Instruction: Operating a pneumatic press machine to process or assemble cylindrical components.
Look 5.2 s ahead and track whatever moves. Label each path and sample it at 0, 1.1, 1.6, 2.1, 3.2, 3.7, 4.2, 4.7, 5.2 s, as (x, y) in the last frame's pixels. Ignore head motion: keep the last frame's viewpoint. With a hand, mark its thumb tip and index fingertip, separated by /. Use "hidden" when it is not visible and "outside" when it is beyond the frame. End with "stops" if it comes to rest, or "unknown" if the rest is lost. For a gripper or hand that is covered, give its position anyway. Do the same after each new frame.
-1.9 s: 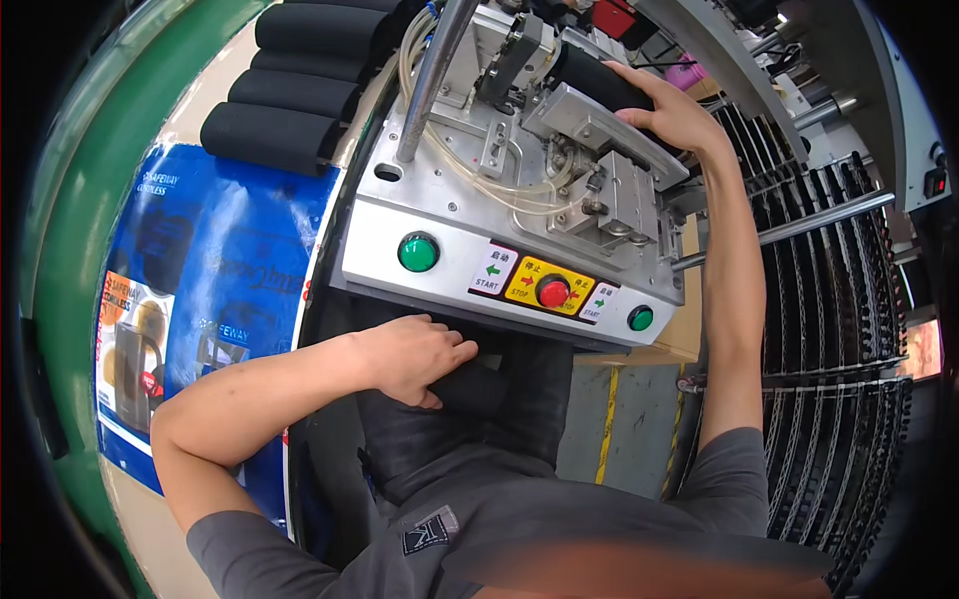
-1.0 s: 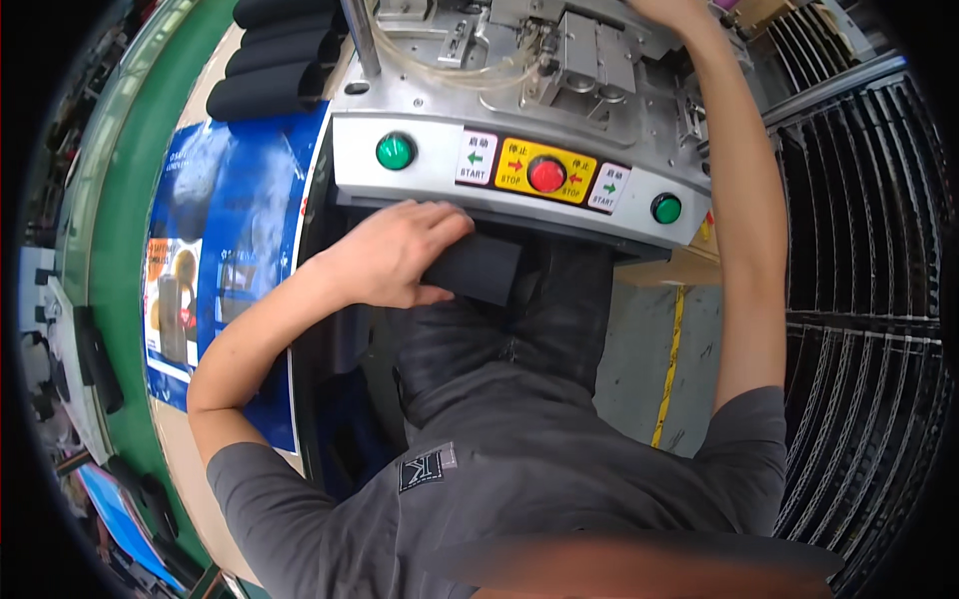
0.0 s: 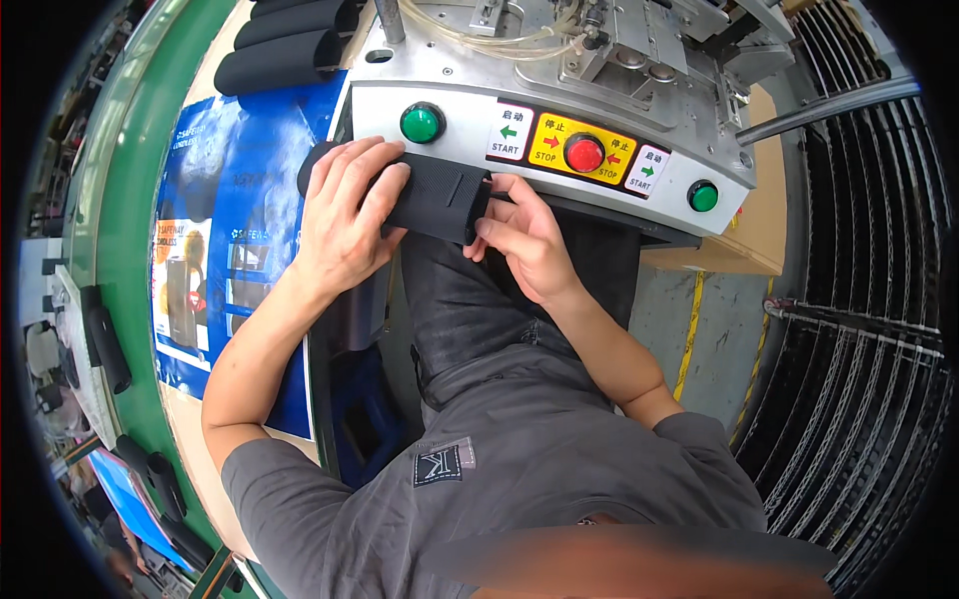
black cylindrical sleeve: (402, 192) outside outside stops
black cylindrical sleeve: hidden hidden hidden hidden outside outside outside (532, 254) (505, 276)
black cylindrical sleeve: hidden (100, 356) (100, 356) (104, 321) (483, 225) (559, 221) (654, 231) (743, 78) outside
left hand: (406, 219)/(413, 165) (282, 14)/outside (228, 53)/(216, 14) (121, 318)/(105, 337) (478, 293)/(462, 208) (525, 285)/(507, 185) outside (486, 256)/(548, 203) (463, 279)/(503, 239)
right hand: (487, 223)/(474, 188) (500, 260)/(497, 248) (505, 261)/(502, 246) (511, 262)/(506, 247) (484, 307)/(484, 219) (517, 272)/(538, 189) (671, 264)/(624, 200) (731, 135)/(794, 74) outside

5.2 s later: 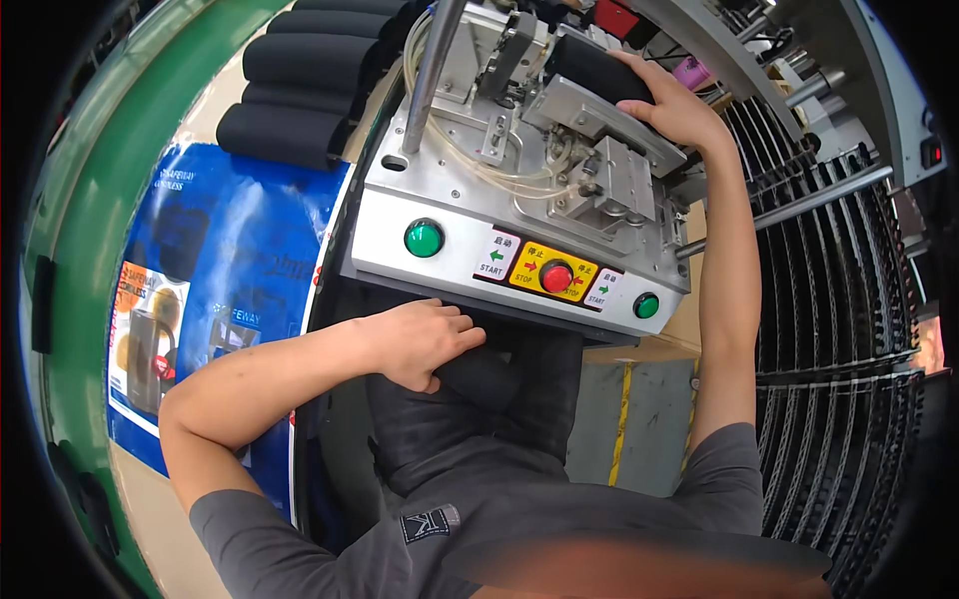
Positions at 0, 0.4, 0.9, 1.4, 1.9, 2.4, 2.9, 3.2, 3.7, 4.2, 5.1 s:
black cylindrical sleeve: (468, 374) (466, 377) (472, 396) (487, 350) (422, 304) (367, 209) (298, 87) (289, 92) (280, 95) stops
black cylindrical sleeve: (43, 304) (43, 304) (43, 304) (43, 304) (43, 304) (43, 304) (43, 304) (43, 304) (43, 304) (41, 288) (549, 406)
left hand: (430, 376)/(469, 341) (432, 379)/(469, 344) (440, 399)/(477, 369) (441, 364)/(488, 311) (379, 324)/(411, 274) (332, 252)/(348, 178) (251, 106)/(295, 55) (254, 108)/(283, 51) (69, 293)/(54, 307) (59, 286)/(57, 289) (441, 383)/(429, 381)
right hand: (623, 102)/(614, 53) (625, 102)/(606, 59) (612, 94)/(601, 59) (676, 150)/(680, 109) (611, 313)/(621, 289) (457, 359)/(450, 338) (452, 363)/(446, 347) (454, 365)/(448, 348) (466, 371)/(463, 353) (481, 373)/(481, 357) (555, 417)/(426, 393)

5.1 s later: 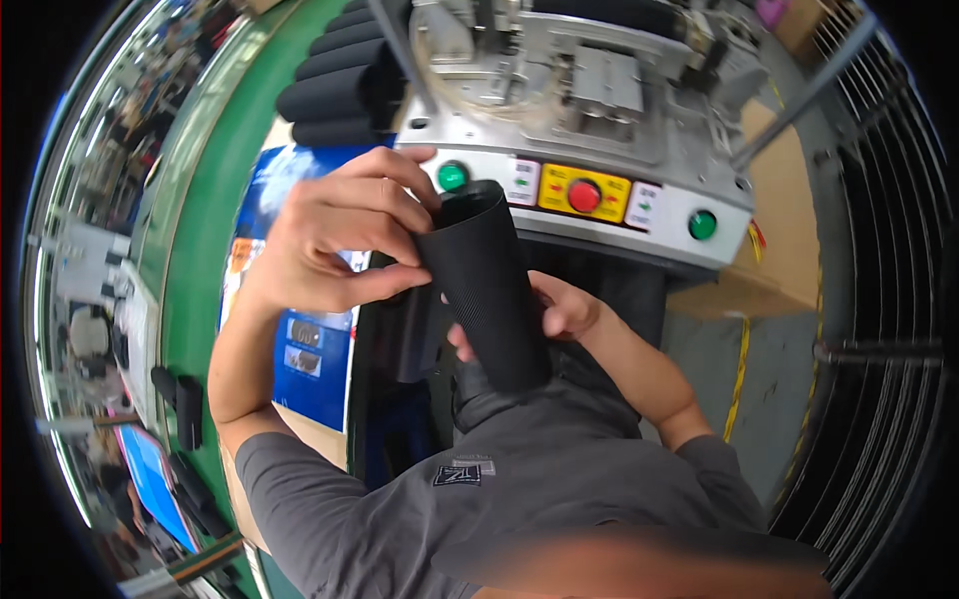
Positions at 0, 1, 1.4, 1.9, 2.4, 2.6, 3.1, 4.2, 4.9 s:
black cylindrical sleeve: (607, 13) (607, 13) (607, 13) outside (517, 316) (520, 311) (520, 314) (526, 299) (456, 231)
black cylindrical sleeve: (487, 288) (504, 227) (640, 249) (700, 253) (618, 4) outside outside (586, 7) hidden
left hand: (417, 274)/(398, 268) (502, 282)/(474, 224) (620, 49)/(617, 14) (588, 23)/outside (491, 319)/(526, 282) (491, 316)/(519, 281) (493, 322)/(520, 287) (490, 312)/(522, 273) (436, 250)/(443, 205)
right hand: (563, 331)/(456, 308) (498, 284)/(540, 207) (589, 294)/(611, 214) (720, 284)/(665, 227) (649, 41)/outside (633, 11)/outside (626, 16)/outside (612, 3)/outside (641, 231)/(643, 198)

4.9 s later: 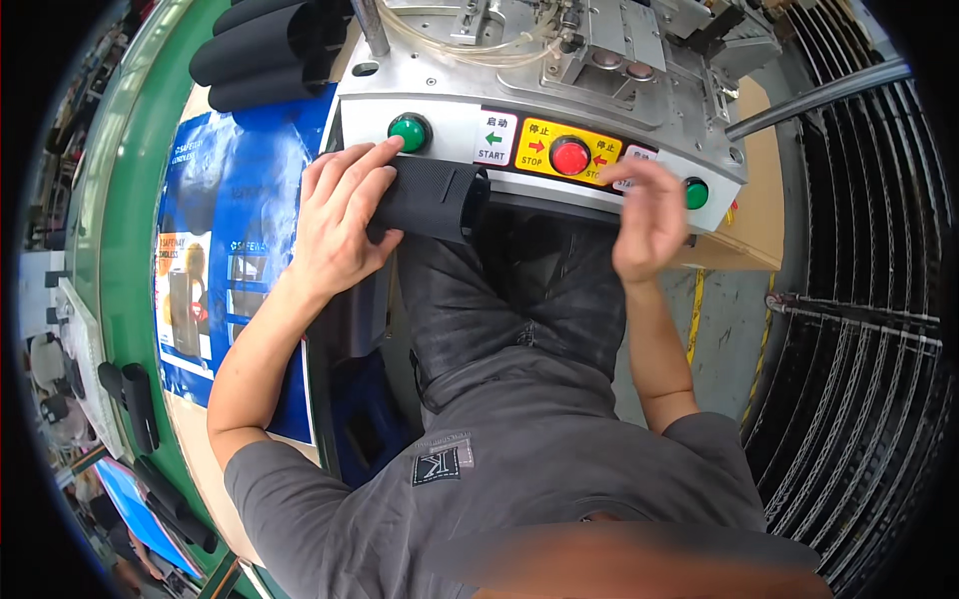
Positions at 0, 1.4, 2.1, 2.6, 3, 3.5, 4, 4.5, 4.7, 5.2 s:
black cylindrical sleeve: (412, 198) (246, 170) (266, 97) (292, 37) (305, 11) (301, 13) stops
black cylindrical sleeve: hidden (131, 394) (131, 394) (131, 394) (131, 394) (131, 394) (130, 388) (152, 211) (461, 217) (503, 264)
black cylindrical sleeve: (262, 90) (262, 90) (276, 61) (297, 8) outside hidden hidden hidden hidden hidden
left hand: (389, 221)/(397, 169) (264, 193)/(258, 129) (269, 119)/(272, 61) (298, 57)/(306, 6) (314, 29)/outside (286, 56)/(272, 17) (136, 358)/(110, 338) (244, 215)/(240, 199) (456, 291)/(478, 279) (466, 294)/(474, 211)
right hand: (632, 199)/(637, 163) (474, 245)/(466, 249) (475, 247)/(480, 250) (477, 247)/(484, 252) (476, 244)/(483, 254) (480, 238)/(484, 246) (489, 244)/(489, 239) (488, 245)/(473, 230) (501, 281)/(499, 225) (509, 342)/(466, 268)

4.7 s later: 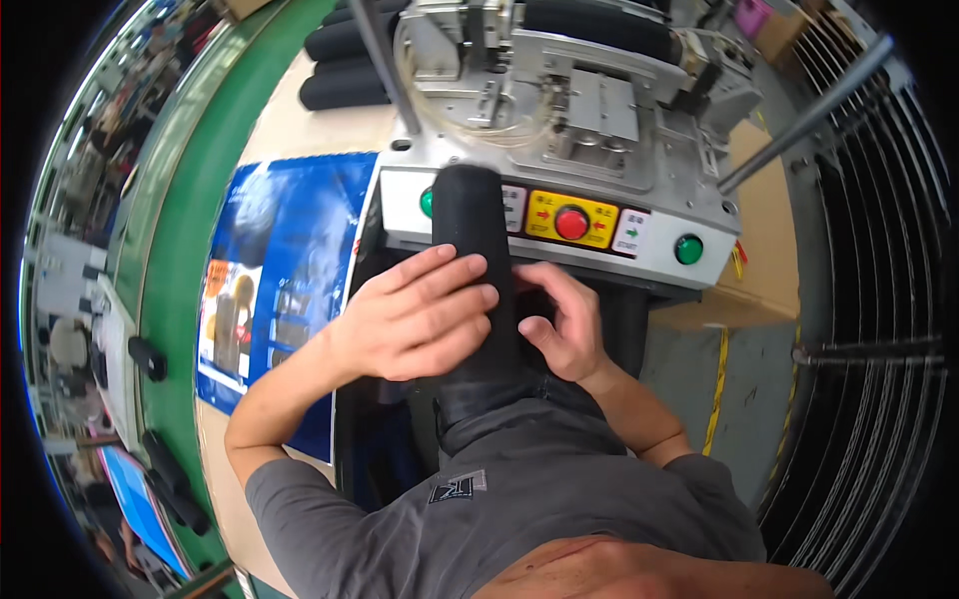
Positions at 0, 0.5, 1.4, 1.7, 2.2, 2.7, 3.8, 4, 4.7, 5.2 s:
black cylindrical sleeve: (599, 27) (599, 27) (599, 27) (610, 27) (566, 189) (509, 320) (511, 338) (511, 338) (442, 268) (436, 255)
black cylindrical sleeve: (474, 270) (511, 314) (614, 273) (657, 289) (706, 264) (584, 8) (562, 15) (560, 17) (631, 57) (631, 57)
left hand: (468, 329)/(483, 319) (478, 336)/(491, 269) (587, 321)/(572, 244) (611, 43)/(611, 10) (535, 218)/(587, 137) (485, 335)/(508, 295) (484, 344)/(508, 305) (484, 344)/(509, 306) (432, 300)/(443, 247) (425, 272)/(425, 230)
right hand: (510, 328)/(512, 281) (516, 384)/(485, 319) (558, 344)/(577, 248) (632, 323)/(632, 246) (673, 320)/(687, 244) (640, 34)/outside (616, 37)/(599, 5) (608, 39)/(597, 7) (704, 205)/(718, 177) (521, 305)/(516, 303)

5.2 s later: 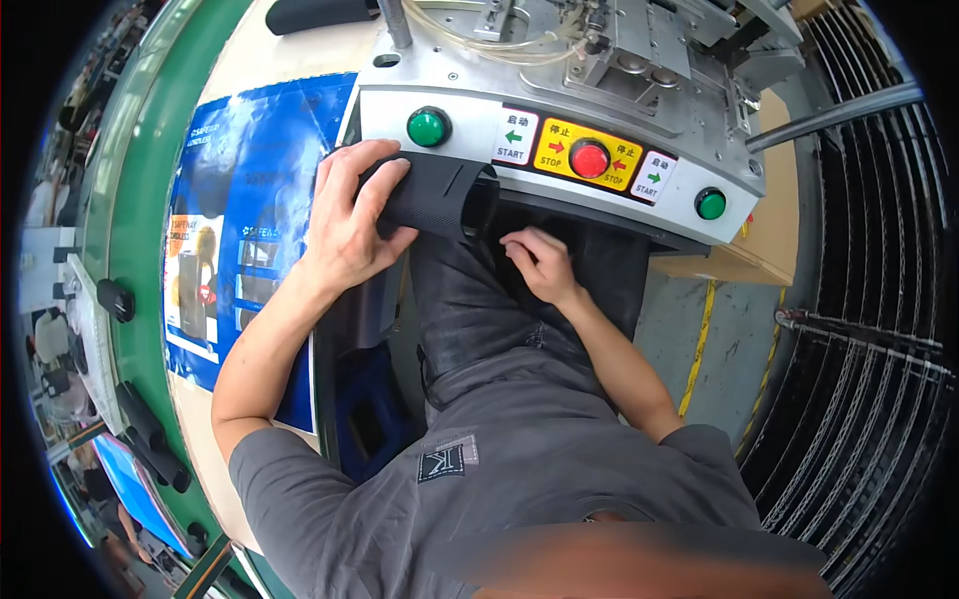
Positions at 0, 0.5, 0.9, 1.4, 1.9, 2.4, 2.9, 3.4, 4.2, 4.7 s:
black cylindrical sleeve: (420, 195) (294, 82) (313, 39) (312, 42) (304, 41) stops
black cylindrical sleeve: outside outside outside outside outside outside outside outside outside (701, 37)
black cylindrical sleeve: (115, 299) (115, 299) (115, 299) (115, 299) (106, 301) (110, 278) (553, 198) (518, 219) (630, 241) (728, 224)
left hand: (407, 215)/(408, 167) (297, 104)/(303, 43) (312, 60)/(330, 4) (310, 54)/(313, 1) (121, 274)/(114, 316) (109, 289)/(123, 288) (468, 297)/(474, 203) (493, 269)/(483, 219) outside (589, 57)/outside
right hand: (512, 247)/(507, 244) (502, 266)/(501, 257) (505, 268)/(504, 256) (505, 267)/(503, 254) (512, 272)/(508, 260) (510, 263)/(505, 251) (494, 299)/(498, 193) (494, 293)/(509, 218) (608, 276)/(608, 196) (703, 273)/(722, 210)

